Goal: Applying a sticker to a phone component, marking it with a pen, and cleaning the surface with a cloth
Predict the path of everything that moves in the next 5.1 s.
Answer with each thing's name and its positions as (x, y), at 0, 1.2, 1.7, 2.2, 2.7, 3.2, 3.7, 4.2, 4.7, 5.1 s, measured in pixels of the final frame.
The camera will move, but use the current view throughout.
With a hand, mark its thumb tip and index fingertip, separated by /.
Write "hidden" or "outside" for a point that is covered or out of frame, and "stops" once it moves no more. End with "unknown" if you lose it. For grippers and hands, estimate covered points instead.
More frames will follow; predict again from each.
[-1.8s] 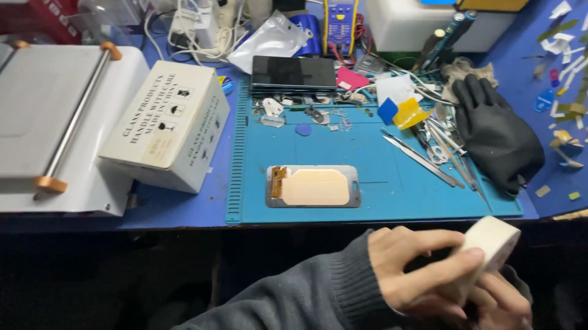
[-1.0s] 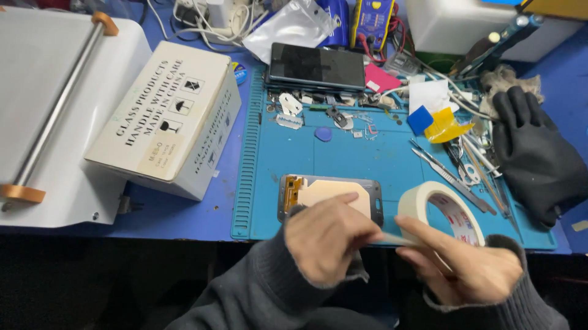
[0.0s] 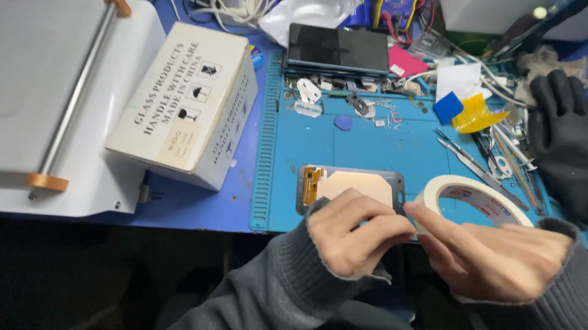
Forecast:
roll of masking tape: (473, 213) outside hidden hidden hidden hidden hidden hidden hidden hidden
small masking tape label: hidden hidden hidden hidden hidden hidden (382, 216) (358, 201) stops
left hand: (408, 227)/(410, 224) (484, 296)/(483, 306) (443, 297)/(457, 292) (424, 273)/(419, 253) (356, 247)/(356, 252) (357, 252)/(360, 243) (284, 165)/(311, 169) (296, 163)/(311, 179) (321, 172)/(331, 175) (328, 181)/(334, 177)
right hand: (440, 248)/(416, 205) outside unknown

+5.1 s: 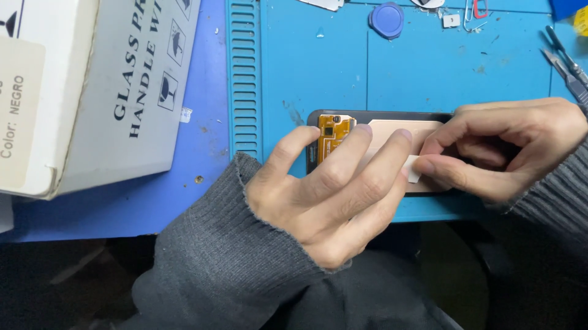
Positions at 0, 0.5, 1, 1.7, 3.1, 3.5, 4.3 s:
small masking tape label: (410, 169) (408, 167) (409, 166) (394, 164) stops
orange ballpoint pen: outside outside outside outside outside (534, 99) (541, 142)
left hand: (396, 185)/(400, 166) (383, 190)/(387, 170) (402, 251)/(381, 166) (450, 297)/(456, 182) (430, 255)/(395, 174) (405, 250)/(371, 183) (385, 225)/(352, 200)
right hand: (409, 159)/(427, 164) (412, 158)/(428, 160) (455, 152)/(461, 113) (480, 217)/(504, 193) (545, 183)/(550, 209) (471, 128)/(542, 85) outside/(569, 203)

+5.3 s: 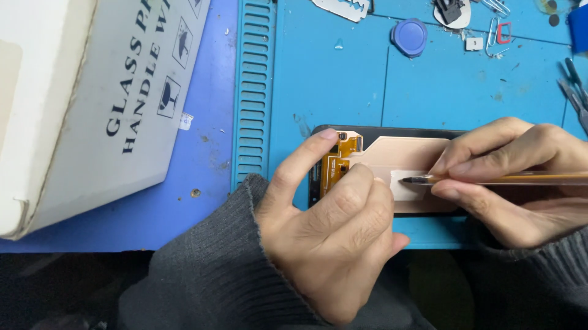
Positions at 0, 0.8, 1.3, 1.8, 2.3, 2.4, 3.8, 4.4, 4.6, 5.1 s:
orange ballpoint pen: (505, 180) (503, 182) (505, 181) (509, 182) (511, 182) (513, 181) (573, 136) stops
left hand: (411, 219)/(377, 225) (410, 221)/(376, 223) (409, 221)/(376, 223) (410, 223)/(379, 220) (407, 223)/(387, 211) (405, 222)/(388, 209) (432, 237)/(422, 206) (499, 314)/(482, 232) (493, 316)/(486, 239) unknown
right hand: (439, 185)/(467, 174) (432, 188)/(453, 178) (439, 183)/(468, 179) (438, 183)/(469, 181) (442, 183)/(474, 183) (445, 183)/(476, 183) (581, 191)/outside outside outside outside

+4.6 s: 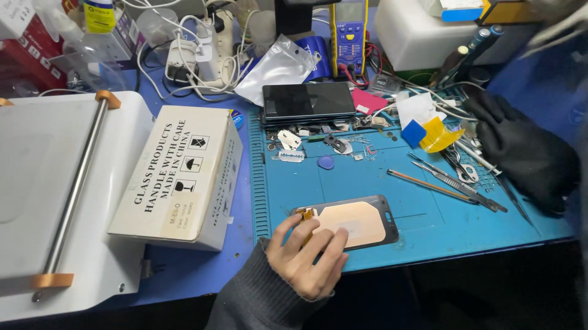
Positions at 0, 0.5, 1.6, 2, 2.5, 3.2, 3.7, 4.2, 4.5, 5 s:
gray cleaning cloth: (562, 27) (436, 305) outside outside outside (438, 300) (406, 232) (385, 215) (390, 218) (384, 229)
left hand: (343, 254)/(345, 232) outside/(395, 256) outside outside outside (423, 306)/(435, 314) (344, 240)/(348, 227) (341, 233)/(333, 187) (338, 234)/(330, 189) (343, 235)/(328, 191)
right hand: (576, 88)/outside (435, 294)/(452, 256) outside outside outside (479, 315)/(451, 305) (422, 245)/(404, 232) (403, 230)/(384, 218) (411, 244)/(391, 226) (404, 250)/(380, 232)

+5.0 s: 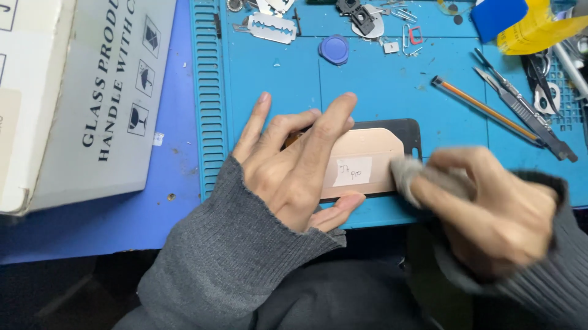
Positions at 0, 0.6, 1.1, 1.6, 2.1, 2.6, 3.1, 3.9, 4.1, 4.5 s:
gray cleaning cloth: (426, 180) (414, 151) (431, 206) (409, 149) (430, 211) (401, 144) (427, 174) (387, 140) (437, 146) (394, 144)
left hand: (366, 193)/(347, 103) (367, 188)/(348, 106) (361, 199)/(352, 106) (370, 188)/(350, 105) (372, 189)/(351, 104) (375, 188)/(352, 104) (369, 198)/(351, 103) (375, 184)/(343, 102) (360, 206)/(347, 103) (368, 197)/(345, 103)
right hand: (438, 205)/(409, 176) (432, 180)/(407, 155) (449, 236)/(417, 192) (420, 183)/(420, 144) (452, 219)/(415, 192) (418, 175)/(398, 146) (442, 188)/(408, 163) (381, 146)/(393, 123) (447, 168)/(414, 153) (410, 171)/(394, 135)

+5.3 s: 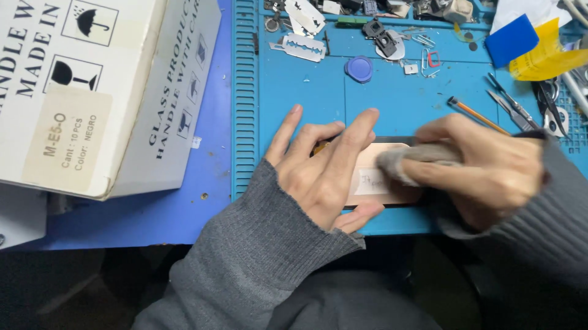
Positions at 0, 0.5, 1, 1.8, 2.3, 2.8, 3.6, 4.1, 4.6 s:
gray cleaning cloth: (412, 161) (426, 157) (404, 163) (457, 152) (382, 160) (447, 151) (414, 152) (370, 161) (427, 144)
left hand: (389, 199)/(371, 116) (388, 197)/(373, 117) (400, 199)/(375, 107) (390, 202)/(366, 101) (385, 167)/(364, 106) (394, 208)/(370, 104) (385, 228)/(344, 103) (369, 212)/(331, 98) (366, 216)/(333, 114)
right hand: (424, 178)/(408, 157) (436, 168)/(419, 153) (419, 182)/(400, 167) (470, 178)/(434, 160) (395, 172)/(384, 159) (449, 166)/(427, 157) (433, 171)/(403, 148) (377, 173)/(378, 151) (428, 168)/(405, 151)

